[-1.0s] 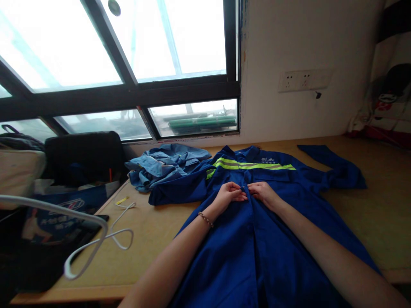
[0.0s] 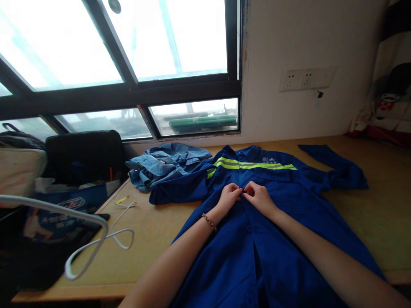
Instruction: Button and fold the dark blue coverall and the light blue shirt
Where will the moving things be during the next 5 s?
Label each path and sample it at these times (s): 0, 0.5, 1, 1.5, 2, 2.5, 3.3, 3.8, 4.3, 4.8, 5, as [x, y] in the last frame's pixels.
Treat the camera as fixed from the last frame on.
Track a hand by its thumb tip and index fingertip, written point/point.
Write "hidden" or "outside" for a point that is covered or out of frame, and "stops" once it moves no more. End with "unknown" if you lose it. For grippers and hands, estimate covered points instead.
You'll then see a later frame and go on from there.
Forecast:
dark blue coverall with reflective stripe: [257, 218] [257, 218] [257, 219] [255, 218] [248, 211] [248, 208] [248, 212] stops
left hand: [243, 190]/[240, 191] [243, 193]/[238, 187] [244, 195]/[242, 187] [241, 185]/[243, 181] [233, 172]/[235, 169] [234, 171]/[235, 168] [239, 201]/[240, 200] [238, 194]/[237, 194] stops
right hand: [244, 193]/[246, 193] [244, 189]/[247, 191] [246, 187]/[249, 194] [239, 200]/[242, 203] [245, 198]/[243, 193] [242, 198]/[246, 199] [244, 193]/[239, 190] stops

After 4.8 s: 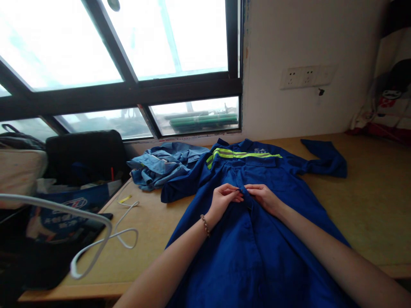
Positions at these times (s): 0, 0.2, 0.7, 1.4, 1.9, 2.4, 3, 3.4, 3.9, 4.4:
left hand: [240, 192]/[239, 191] [240, 192]/[239, 192] [243, 193]/[242, 196] [240, 197]/[238, 192] [241, 200]/[239, 192] [241, 203]/[242, 193] [242, 201]/[241, 192] [242, 196]/[238, 189] [239, 203]/[239, 192] [245, 197]/[241, 194]
right hand: [248, 192]/[242, 188] [248, 192]/[242, 189] [245, 195]/[243, 195] [243, 199]/[243, 197] [242, 197]/[243, 198] [242, 194]/[245, 197] [243, 194]/[245, 197] [244, 195]/[245, 198] [242, 197]/[244, 200] [243, 195]/[246, 197]

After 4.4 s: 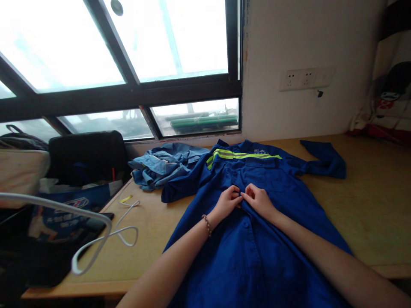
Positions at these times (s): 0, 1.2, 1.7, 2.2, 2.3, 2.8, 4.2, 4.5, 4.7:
dark blue coverall with reflective stripe: [250, 212] [251, 201] stops
left hand: [244, 197]/[241, 194] [241, 179]/[237, 177] [241, 180]/[238, 178] [240, 179]/[238, 178] [240, 179]/[238, 177] [240, 177]/[236, 176] [243, 184]/[240, 179] [248, 208]/[248, 193] [245, 216]/[243, 210]
right hand: [242, 195]/[245, 197] [254, 192]/[252, 192] unknown

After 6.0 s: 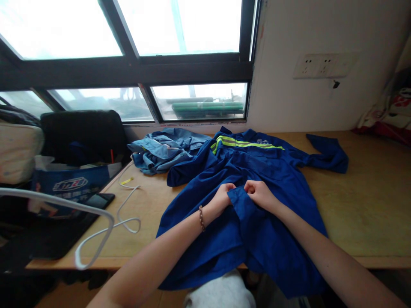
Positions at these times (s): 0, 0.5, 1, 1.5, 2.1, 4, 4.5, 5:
left hand: [243, 194]/[238, 194] [240, 195]/[238, 190] [244, 196]/[239, 189] [244, 195]/[241, 189] [248, 196]/[247, 186] [259, 231]/[260, 223] [262, 249]/[264, 237] [245, 196]/[238, 198]
right hand: [245, 195]/[245, 195] [244, 197]/[245, 194] [242, 192]/[244, 197] [241, 188]/[245, 192] [242, 188]/[241, 187] unknown

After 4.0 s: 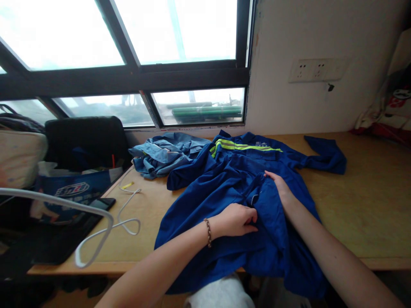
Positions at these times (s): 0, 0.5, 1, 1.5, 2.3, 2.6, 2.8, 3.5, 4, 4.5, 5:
left hand: [257, 233]/[258, 225] [260, 251]/[261, 239] [242, 198]/[236, 201] [246, 182]/[240, 183] [240, 187]/[236, 188] [241, 190]/[238, 190] [241, 191]/[239, 191] [241, 190]/[239, 192] [241, 191]/[240, 194] [235, 194]/[236, 194] [235, 198]/[235, 190]

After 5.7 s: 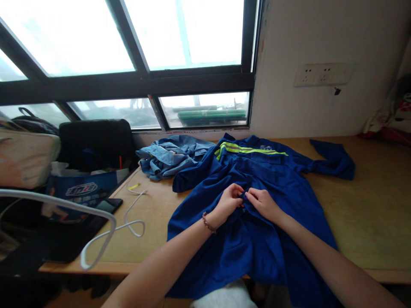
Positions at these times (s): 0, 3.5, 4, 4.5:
dark blue coverall with reflective stripe: [254, 208] [269, 214] [270, 207] [265, 210]
left hand: [242, 203]/[244, 193] [179, 168]/[190, 163] [181, 136]/[187, 137] unknown
right hand: [247, 194]/[252, 203] [299, 171]/[305, 165] stops

